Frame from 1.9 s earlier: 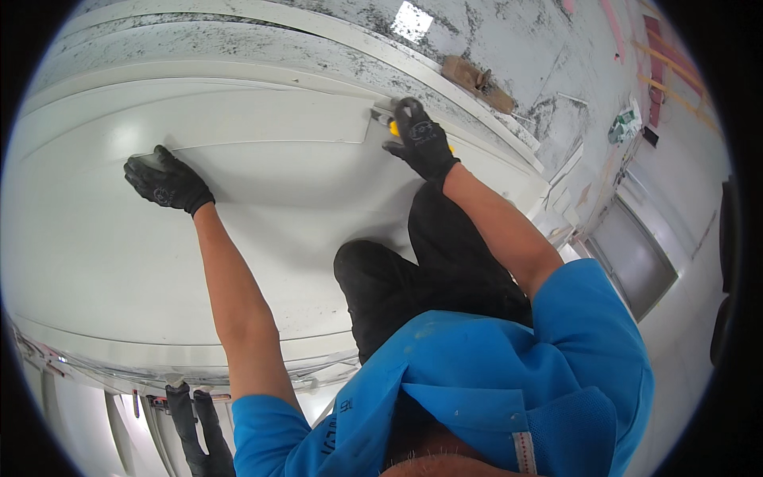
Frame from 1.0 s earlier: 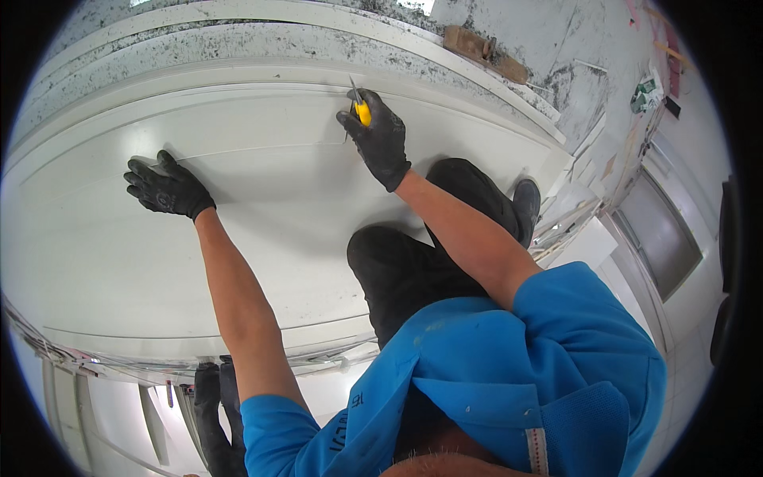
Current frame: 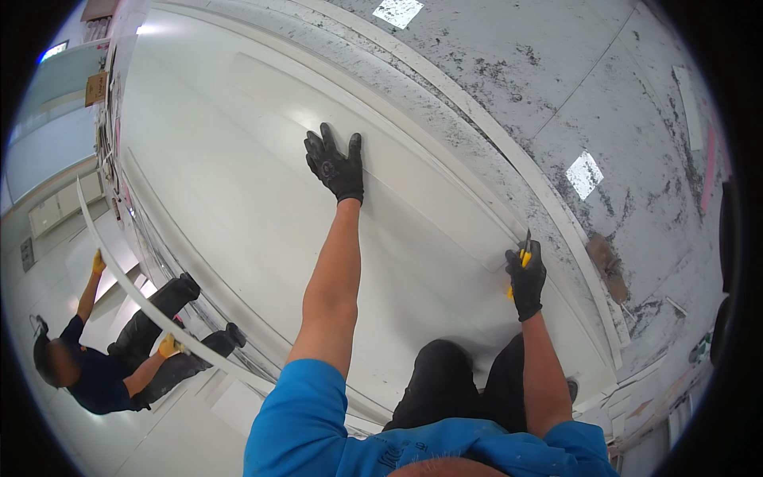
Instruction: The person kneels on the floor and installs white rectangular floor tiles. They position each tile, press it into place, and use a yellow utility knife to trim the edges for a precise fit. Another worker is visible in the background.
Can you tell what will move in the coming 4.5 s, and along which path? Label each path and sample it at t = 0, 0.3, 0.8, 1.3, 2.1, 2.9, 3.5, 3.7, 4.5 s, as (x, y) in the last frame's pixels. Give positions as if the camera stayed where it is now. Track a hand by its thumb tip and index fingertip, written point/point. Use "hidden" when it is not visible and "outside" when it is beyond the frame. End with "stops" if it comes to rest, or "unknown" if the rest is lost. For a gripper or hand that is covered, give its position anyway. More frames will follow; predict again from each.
yellow utility knife: (525, 258) (530, 264) (531, 266) (532, 266) (524, 265) (523, 265) (526, 264) (530, 262) (548, 266)
long white rectangular tile strip: (393, 171) (398, 171) (394, 167) (395, 166) (415, 180) (417, 183) (411, 185) (415, 185) (407, 176)
left hand: (356, 136)/(321, 125) (369, 139)/(333, 123) (370, 141)/(333, 123) (373, 139)/(335, 121) (358, 132)/(323, 118) (357, 133)/(323, 123) (361, 144)/(324, 129) (369, 144)/(330, 128) (390, 151)/(351, 131)
right hand: (509, 250)/(518, 249) (514, 255)/(523, 254) (513, 261)/(523, 256) (514, 259)/(525, 256) (507, 256)/(517, 253) (508, 255)/(515, 258) (510, 261)/(522, 258) (513, 262)/(528, 252) (530, 268)/(544, 264)

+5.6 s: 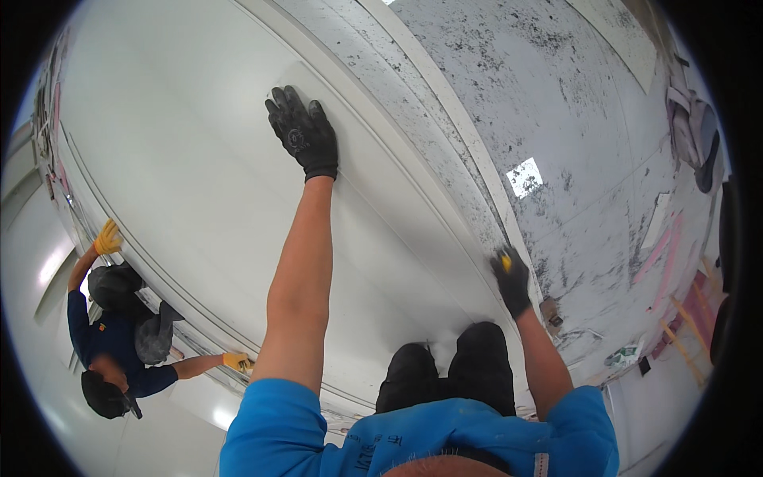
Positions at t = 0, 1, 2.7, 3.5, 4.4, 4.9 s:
yellow utility knife: (507, 261) (411, 167) (379, 133) hidden hidden hidden
long white rectangular tile strip: (379, 188) (379, 187) (394, 192) (391, 213) (379, 200) (378, 210)
left hand: (314, 104)/(287, 88) (309, 109)/(294, 90) (329, 102)/(297, 87) (318, 92)/(291, 82) (273, 77)/(253, 82) (258, 76)/(238, 81)
right hand: (492, 262)/(500, 254) (396, 174)/(403, 159) (322, 87)/(331, 78) (400, 170)/(405, 167) (467, 281)/(469, 262) (489, 314)/(491, 294)

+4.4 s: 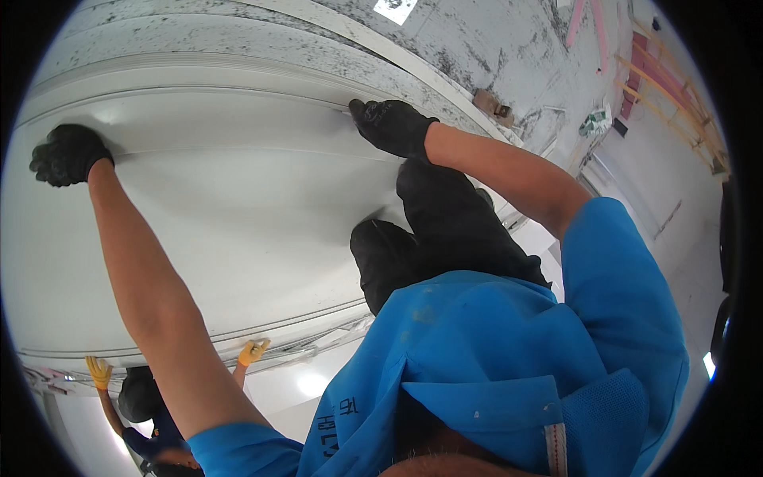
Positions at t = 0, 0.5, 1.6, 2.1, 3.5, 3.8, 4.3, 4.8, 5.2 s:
yellow utility knife: hidden hidden (300, 69) (140, 68) hidden hidden hidden hidden hidden
long white rectangular tile strip: (227, 118) (243, 126) (209, 120) (189, 120) (215, 123) (209, 114) (241, 122) (256, 130) (257, 125)
left hand: (56, 132)/(48, 154) (53, 141)/(45, 163) (87, 109)/(64, 129) (87, 111)/(62, 133) (75, 108)/(54, 127) (67, 117)/(53, 138) (43, 150)/(40, 171) (46, 151)/(45, 162) (45, 145)/(39, 158)
right hand: (364, 127)/(352, 105) (419, 144)/(406, 123) (303, 78)/(301, 65) (71, 100)/(75, 86) (171, 87)/(179, 77) (293, 107)/(290, 95) (409, 140)/(394, 118) (447, 156)/(441, 143) (469, 159)/(466, 147)

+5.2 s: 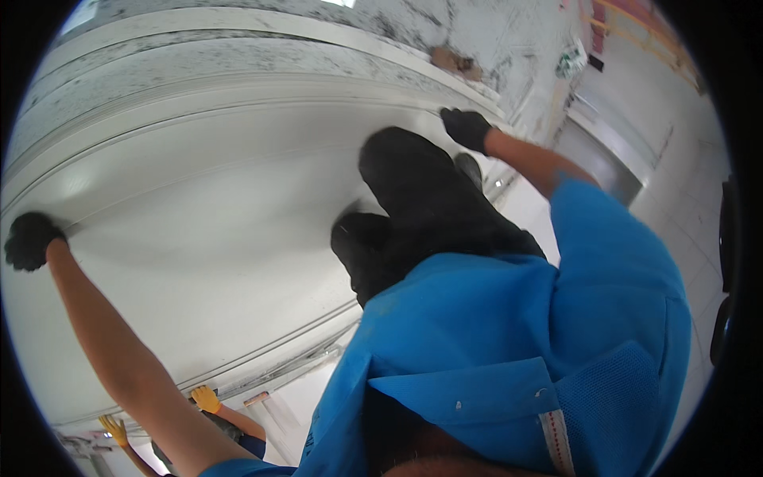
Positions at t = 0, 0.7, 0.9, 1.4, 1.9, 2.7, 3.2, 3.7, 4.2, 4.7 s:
yellow utility knife: hidden hidden hidden hidden (435, 99) (275, 102) (258, 93) (246, 127) (287, 125) (347, 144)
long white rectangular tile strip: (215, 142) (137, 162) (139, 160) (149, 148) (153, 149) (106, 174) (113, 168) (107, 160) (149, 155) (174, 184)
left hand: (20, 220)/(17, 235) (23, 202)/(17, 222) (22, 202)/(20, 218) (23, 205)/(22, 226) (27, 196)/(14, 225) (44, 194)/(24, 219) (32, 192)/(19, 222) (28, 179)/(15, 210) (122, 179)/(93, 136) (95, 233)/(80, 174)
right hand: (442, 122)/(436, 111) (81, 152)/(82, 148) (92, 148)/(94, 147) (237, 114)/(224, 100) (428, 112)/(428, 92) (268, 127)/(264, 97) (255, 110)/(250, 84) (244, 137)/(238, 103) (276, 136)/(281, 116) (340, 127)/(335, 132)

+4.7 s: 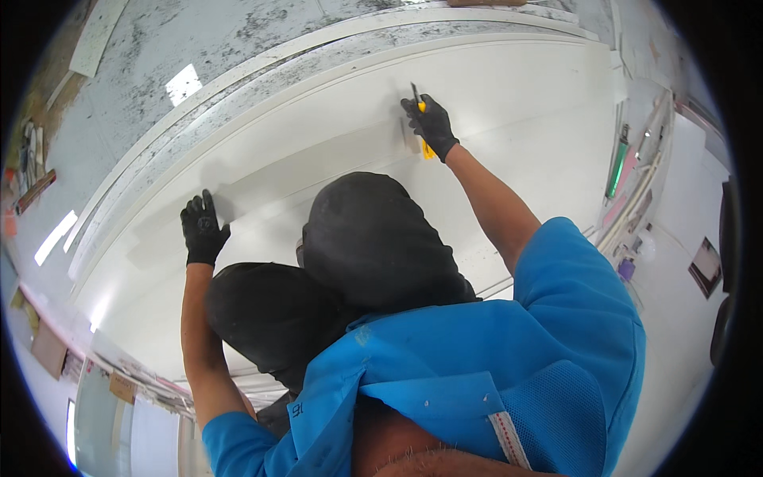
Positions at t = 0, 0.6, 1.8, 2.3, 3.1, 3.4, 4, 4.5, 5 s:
yellow utility knife: (423, 114) (445, 84) (232, 166) (230, 162) (258, 152) (257, 154) (250, 161) (242, 169) (251, 124)
long white rectangular tile strip: (272, 180) (183, 229) (156, 224) (148, 228) (154, 225) (153, 226) (148, 238) (159, 228) (188, 204)
left hand: (223, 224)/(204, 186) (160, 270)/(138, 244) unknown
right hand: (407, 101)/(409, 108) (422, 80)/(432, 85) (213, 171)/(225, 166) (214, 166)/(225, 164) (243, 148)/(249, 148) (240, 151)/(249, 148) (236, 158)/(242, 156) (225, 170)/(235, 168) (241, 136)/(256, 122)

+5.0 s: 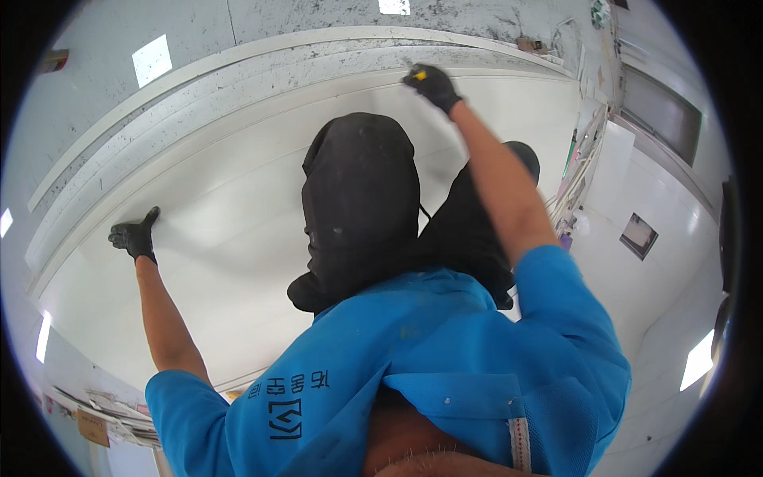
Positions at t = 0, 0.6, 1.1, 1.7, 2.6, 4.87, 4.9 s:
yellow utility knife: (420, 75) (443, 95) (310, 69) (127, 194) (146, 170) (128, 201) (127, 203)
long white rectangular tile strip: (232, 155) (235, 154) (195, 184) (175, 190) (193, 181) (185, 192) (183, 194)
left hand: (151, 210)/(108, 230) (160, 206)/(115, 224) (174, 197)/(124, 221) (179, 195)/(127, 220) (177, 192)/(124, 217) (174, 205)/(123, 228) (175, 203)/(123, 226)
right hand: (407, 81)/(417, 76) (494, 110)/(500, 110) (292, 57)/(296, 46) (99, 233)/(97, 216) (119, 209)/(117, 196) (100, 227)/(101, 219) (97, 230)/(98, 221)

